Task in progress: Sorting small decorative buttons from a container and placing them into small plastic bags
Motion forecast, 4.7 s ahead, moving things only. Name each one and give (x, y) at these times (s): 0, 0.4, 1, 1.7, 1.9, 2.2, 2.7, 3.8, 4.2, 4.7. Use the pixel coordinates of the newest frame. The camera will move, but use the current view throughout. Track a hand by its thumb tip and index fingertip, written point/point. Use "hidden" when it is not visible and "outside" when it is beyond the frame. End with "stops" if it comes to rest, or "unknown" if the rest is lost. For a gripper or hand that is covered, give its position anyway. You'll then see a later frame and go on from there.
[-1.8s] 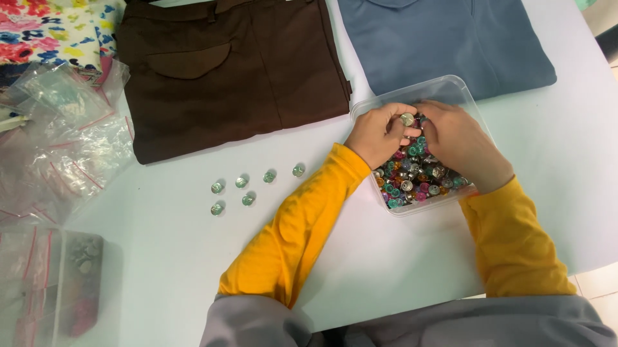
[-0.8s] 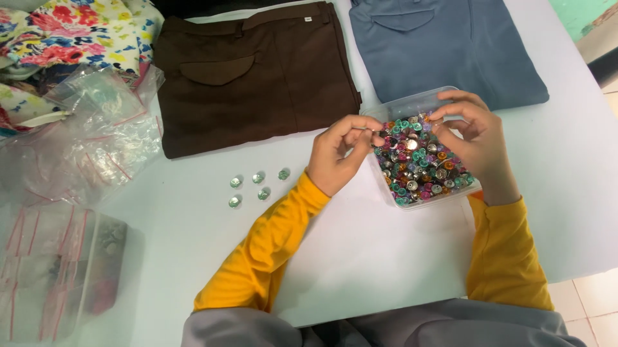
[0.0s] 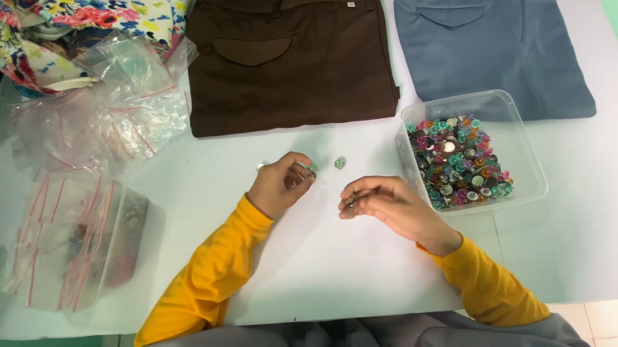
pale green shiny button: (311, 173) (321, 184) (320, 180) hidden hidden hidden (315, 188) stops
pale green shiny button: (350, 202) (352, 178) (347, 178) stops
left hand: (309, 181)/(308, 165) (320, 188)/(321, 182) (316, 187)/(318, 174) (319, 188)/(317, 184) (321, 189)/(318, 185) (359, 206)/(356, 196) (437, 185)/(441, 167) (442, 148)/(443, 134) (457, 155)/(455, 146) (448, 160)/(451, 146)
right hand: (358, 203)/(342, 196) (355, 180)/(348, 170) (351, 179)/(347, 173) (348, 185)/(344, 181) (347, 187)/(345, 180) (370, 197)/(363, 193) (455, 203)/(459, 167) (490, 145)/(471, 129) (481, 149)/(465, 139) (482, 148)/(468, 137)

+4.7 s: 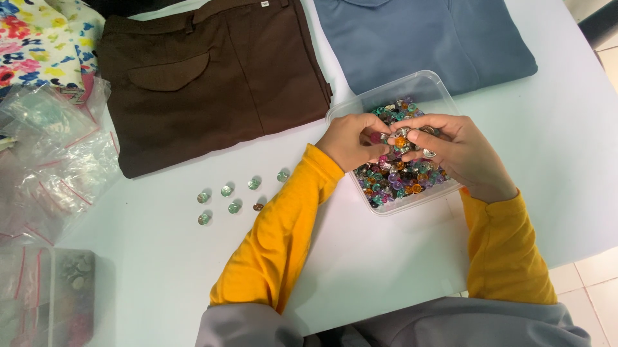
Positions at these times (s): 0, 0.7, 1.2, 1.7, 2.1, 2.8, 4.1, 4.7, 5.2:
small clear zip bag: hidden hidden hidden hidden hidden hidden hidden (109, 207) (163, 171)
pale green shiny button: hidden hidden hidden hidden (341, 159) (191, 231) hidden hidden (193, 229)
pale green shiny button: hidden hidden hidden hidden (408, 116) (194, 212) hidden hidden (173, 212)
left hand: (387, 149)/(388, 133) (385, 153)/(394, 132) (396, 154)/(395, 139) (396, 134)/(389, 132) (338, 166)/(346, 152) (184, 232)/(189, 224) (150, 197)/(141, 191) (133, 216)/(94, 202) (153, 181)/(152, 175)
right hand: (409, 135)/(396, 125) (415, 124)/(404, 115) (414, 127)/(413, 120) (407, 133)/(408, 137) (415, 117)/(418, 118) (193, 210)/(189, 214) (123, 216)/(121, 201) (136, 223)/(117, 214) (180, 193)/(175, 161)

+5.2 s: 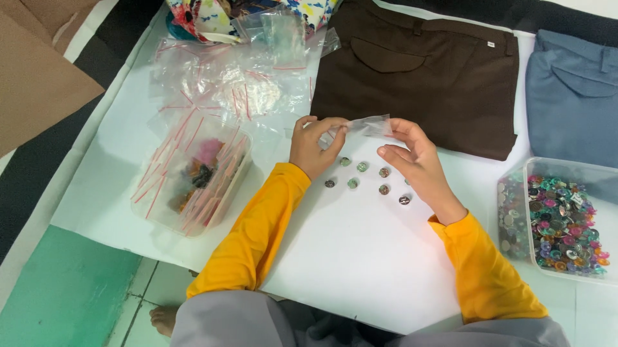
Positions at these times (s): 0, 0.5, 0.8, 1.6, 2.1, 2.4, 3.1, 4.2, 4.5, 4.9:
small clear zip bag: (367, 126) (423, 116) (421, 117) (375, 155) (368, 155) (357, 187) (349, 176) (314, 147) (326, 158) (347, 191)
pale green shiny button: (330, 183) (330, 183) (330, 183) hidden hidden hidden hidden hidden (352, 182) (371, 169)
left hand: (345, 130)/(350, 124) (324, 157)/(318, 143) (334, 149)/(330, 127) (366, 174)/(364, 167) (349, 160)/(315, 126) (373, 203)/(376, 160) (370, 192)/(367, 152) (297, 125)/(332, 119) (309, 137)/(350, 139) (344, 173)/(376, 183)
right hand: (379, 151)/(385, 124) (438, 119)/(434, 116) (440, 121)/(434, 117) (397, 154)/(388, 126) (387, 160)/(390, 166) (371, 182)/(372, 188) (384, 166)/(382, 151) (334, 195)/(325, 189) (363, 182)/(351, 177) (368, 173)/(361, 161)

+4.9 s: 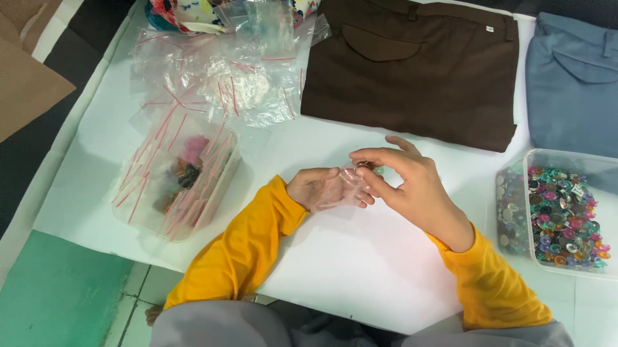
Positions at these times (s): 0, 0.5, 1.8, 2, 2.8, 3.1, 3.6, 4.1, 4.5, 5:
small clear zip bag: (341, 188) (339, 187) (346, 173) (361, 177) (352, 148) (346, 143) (376, 183) (379, 189) (356, 151) (374, 171)
pale green shiny button: (378, 186) (378, 186) (378, 186) (378, 186) (378, 186) (388, 177) (412, 157) hidden hidden hidden
pale green shiny button: (365, 166) (334, 204) (340, 190) (353, 193) hidden hidden hidden hidden hidden hidden
left hand: (337, 170)/(371, 179) (336, 164)/(368, 172) (335, 154)/(378, 163) (350, 161)/(389, 171) (330, 123)/(375, 130) (323, 120)/(368, 122) (371, 160)/(405, 171) (371, 166)/(405, 177) (336, 127)/(377, 133) (358, 146)/(395, 154)
right hand: (361, 171)/(353, 158) (353, 187)/(356, 173) (397, 175)/(394, 158) (395, 172)/(395, 152) (384, 177)/(378, 153) (376, 185)/(373, 185) (409, 170)/(404, 155) (406, 172)/(397, 162) (405, 196)/(403, 161) (407, 198)/(406, 195)

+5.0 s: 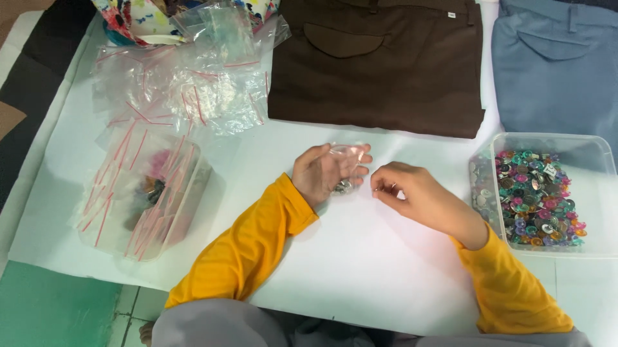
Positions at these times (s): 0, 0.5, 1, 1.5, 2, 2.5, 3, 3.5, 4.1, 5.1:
small clear zip bag: (345, 168) (371, 196) (360, 174) (353, 167) (370, 197) (388, 180) (379, 147) (377, 147) (381, 148) (379, 169)
pale green shiny button: (377, 188) (395, 174) hidden hidden hidden hidden hidden hidden hidden hidden
left hand: (326, 143)/(365, 148) (366, 175)/(399, 188) (343, 147)/(385, 155) (337, 142)/(373, 144) (368, 185)/(397, 186) (382, 193)/(399, 173) (364, 157)/(377, 147) (371, 167)/(371, 155) (373, 172)/(369, 158) (371, 179)/(369, 167)
right hand: (377, 192)/(376, 189) (393, 186)/(390, 166) (407, 196)/(405, 170) (394, 180)/(391, 176) (389, 187)/(385, 180) (398, 175)/(397, 168) (376, 169)/(374, 163) (375, 163)/(373, 164) (376, 169)/(373, 168) (378, 179)/(374, 161)

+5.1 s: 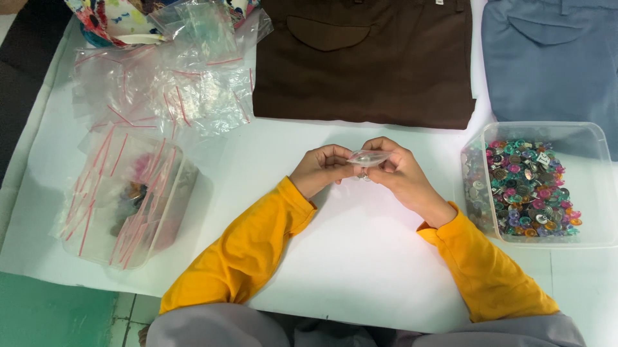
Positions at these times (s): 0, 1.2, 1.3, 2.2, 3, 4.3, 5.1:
small clear zip bag: (367, 162) (374, 148) (374, 145) (374, 142) (373, 158) (360, 160) (352, 168)
right hand: (366, 172)/(362, 154) (363, 170)/(362, 145) (364, 166)/(364, 141) (372, 148)/(368, 142) (366, 160)/(364, 150) (362, 160)/(363, 149) (365, 160)/(360, 154)

